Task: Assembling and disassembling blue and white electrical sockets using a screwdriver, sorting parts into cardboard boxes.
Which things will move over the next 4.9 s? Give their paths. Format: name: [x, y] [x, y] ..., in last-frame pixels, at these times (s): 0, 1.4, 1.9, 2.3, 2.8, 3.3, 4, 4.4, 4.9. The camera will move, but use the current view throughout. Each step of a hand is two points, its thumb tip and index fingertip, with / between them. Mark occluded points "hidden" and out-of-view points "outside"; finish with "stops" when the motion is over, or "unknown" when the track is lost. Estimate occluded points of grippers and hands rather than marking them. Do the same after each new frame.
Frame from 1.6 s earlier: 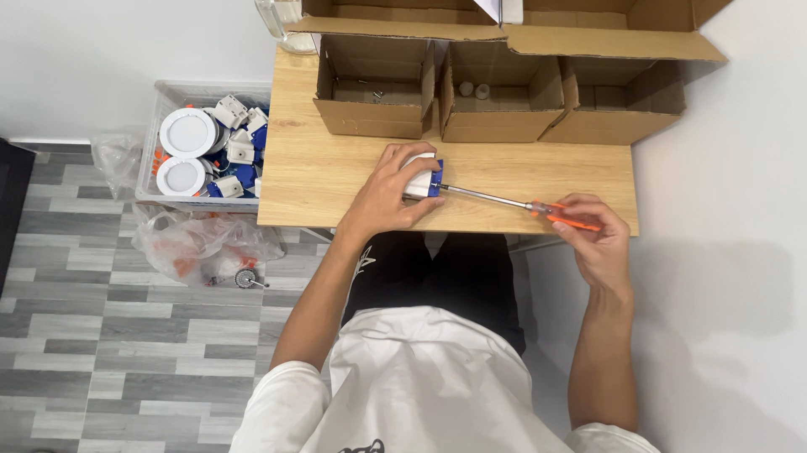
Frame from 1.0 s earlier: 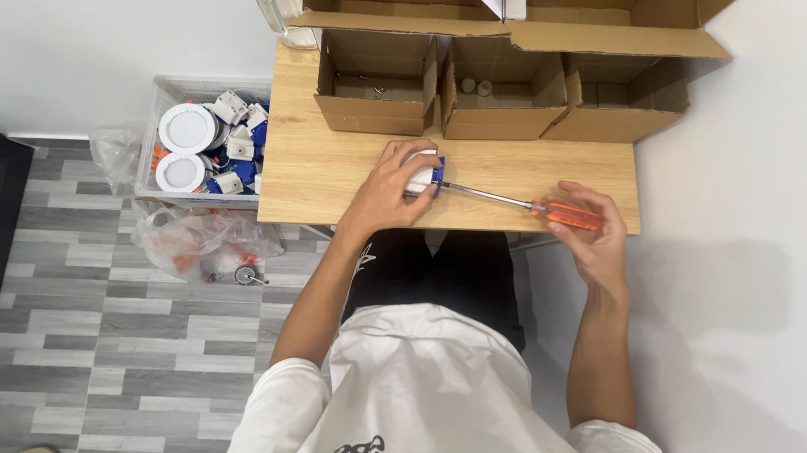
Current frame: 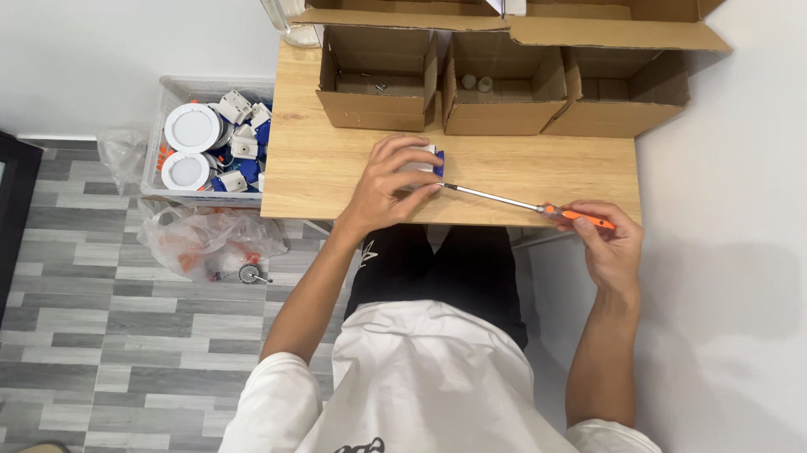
left hand: [440, 186]/[442, 185] [437, 196]/[442, 160] [438, 186]/[439, 168] [438, 189]/[442, 163] stops
right hand: [577, 217]/[577, 206] [592, 218]/[588, 209] [583, 219]/[578, 210] [579, 211]/[569, 205] [567, 209]/[561, 201] [561, 211]/[558, 190] [573, 199]/[552, 205] [558, 217]/[566, 212] [562, 210]/[566, 194]

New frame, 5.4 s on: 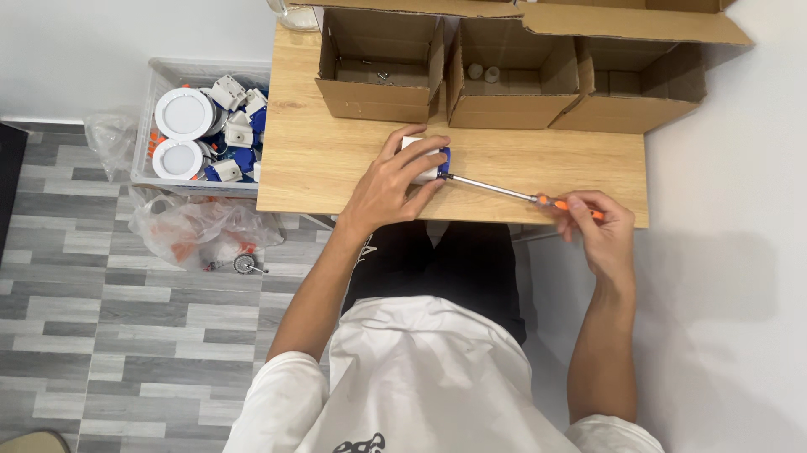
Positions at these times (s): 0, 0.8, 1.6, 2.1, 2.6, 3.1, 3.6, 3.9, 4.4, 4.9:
orange-handled screwdriver: [531, 198] [532, 195] [535, 193] [536, 194] [536, 192] [542, 193] [555, 199] [566, 203] [564, 198] [550, 201]
small metal screw: hidden [443, 176] [444, 175] [444, 177] [445, 176] [444, 173] [423, 113] [407, 70] hidden hidden
left hand: [443, 178]/[448, 162] [442, 178]/[454, 161] [442, 178]/[451, 162] [441, 177]/[450, 163] [440, 177]/[447, 161] [442, 176]/[446, 162] [445, 178]/[445, 171] [406, 75]/[400, 70] [446, 176]/[438, 141] [446, 199]/[450, 168]
right hand: [573, 198]/[564, 196] [564, 204]/[570, 191] [566, 207]/[578, 192] [566, 206]/[575, 193] [573, 198]/[575, 187] [573, 204]/[581, 191] [597, 214]/[602, 205] [608, 219]/[611, 212] [610, 215]/[613, 204] [606, 213]/[601, 204]

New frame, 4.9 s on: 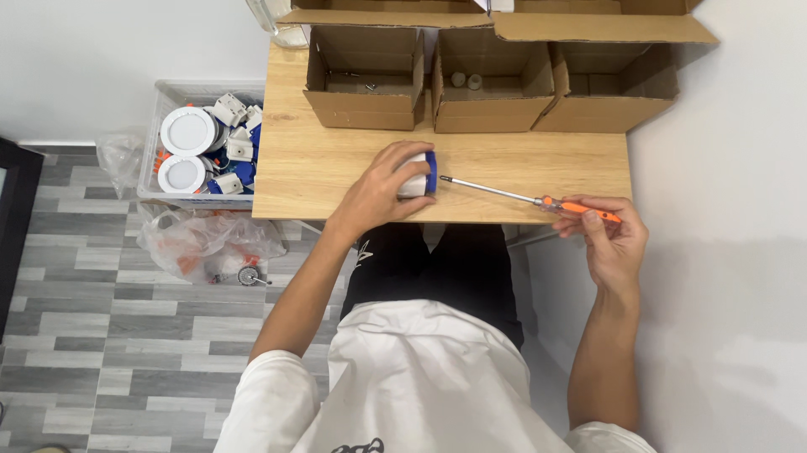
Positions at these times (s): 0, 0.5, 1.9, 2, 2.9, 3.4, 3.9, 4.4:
right hand: [589, 210]/[584, 201] [576, 208]/[572, 199] [548, 213]/[558, 200] [544, 216]/[557, 194] [556, 202]/[549, 200] [559, 200]/[554, 186] [550, 211]/[560, 193] [554, 204]/[559, 190]

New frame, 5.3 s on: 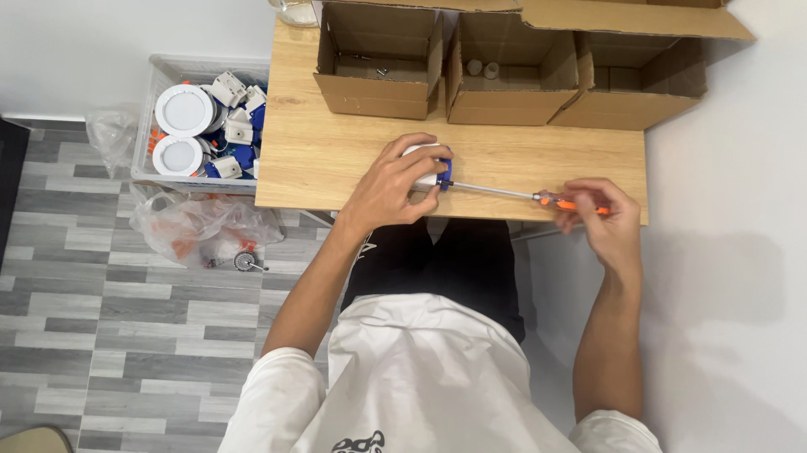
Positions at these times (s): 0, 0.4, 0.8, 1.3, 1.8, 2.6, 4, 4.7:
orange-handled screwdriver: [533, 196] [537, 193] [536, 195] [534, 196] [540, 192] [544, 194] [516, 159] [514, 151]
left hand: [440, 189]/[444, 174] [438, 188]/[443, 175] [438, 186]/[443, 176] [440, 187]/[444, 176] [439, 186]/[444, 176] [442, 181]/[443, 182] [426, 141]/[425, 129] [408, 133]/[419, 138]
right hand: [577, 193]/[569, 184] [565, 205]/[579, 191] [573, 197]/[571, 189] [577, 194]/[569, 186] [570, 207]/[588, 185] [577, 209]/[592, 201] [542, 180]/[556, 166] [447, 203]/[459, 146]

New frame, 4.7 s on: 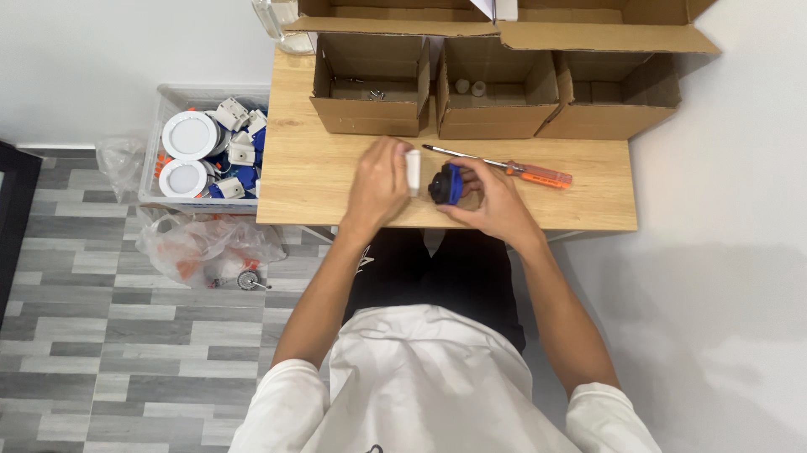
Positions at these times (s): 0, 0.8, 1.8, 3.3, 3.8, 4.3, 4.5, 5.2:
orange-handled screwdriver: [499, 165] [499, 165] [499, 165] [502, 164] [500, 198] [486, 268] stops
white socket housing: [406, 174] [390, 162] stops
blue and black socket insert: [446, 185] [462, 190] [471, 184] [442, 209] [432, 203] [449, 192] [449, 195] [452, 199]
left hand: [400, 150]/[411, 154] [454, 172]/[463, 169] [602, 68]/[598, 74] [440, 221]/[429, 189] [413, 192]/[436, 171] [437, 179]/[453, 163] [441, 184]/[455, 171] [447, 189]/[454, 185]
right hand: [439, 215]/[449, 160] [446, 215]/[475, 166] [447, 207]/[484, 160] [497, 186]/[516, 152] [515, 222]/[506, 200] [499, 284]/[490, 256] [498, 282]/[488, 254] [490, 282]/[484, 253]

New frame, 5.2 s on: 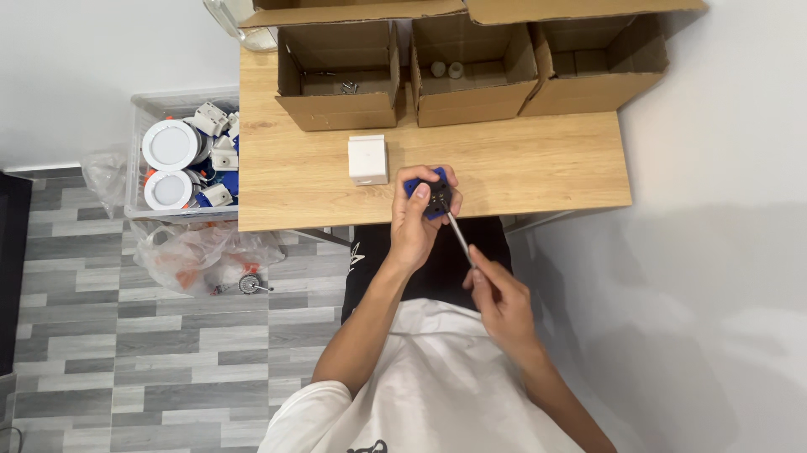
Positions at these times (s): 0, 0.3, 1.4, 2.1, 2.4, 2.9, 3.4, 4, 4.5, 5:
orange-handled screwdriver: [473, 262] [474, 261] [463, 258] [456, 269] [458, 278] [456, 270] [461, 267] [464, 285] [462, 286] [465, 280]
blue and black socket insert: [431, 194] [429, 193] [416, 188] [416, 191] [417, 193] [418, 196] [421, 195] [430, 198] [438, 197] [345, 156]
left hand: [424, 184]/[431, 178] [423, 184]/[430, 179] [407, 178]/[414, 173] [408, 181]/[415, 177] [409, 184]/[415, 179] [408, 184]/[414, 181] [413, 184]/[419, 180] [423, 187]/[429, 182] [430, 185]/[436, 180] [308, 153]/[327, 132]
right hand: [479, 274]/[471, 245] [480, 272]/[473, 243] [469, 271]/[461, 242] [465, 277]/[452, 249] [465, 281]/[450, 252] [463, 278]/[450, 248] [465, 276]/[456, 245] [473, 290]/[458, 260] [468, 290]/[452, 258] [470, 293]/[458, 271]

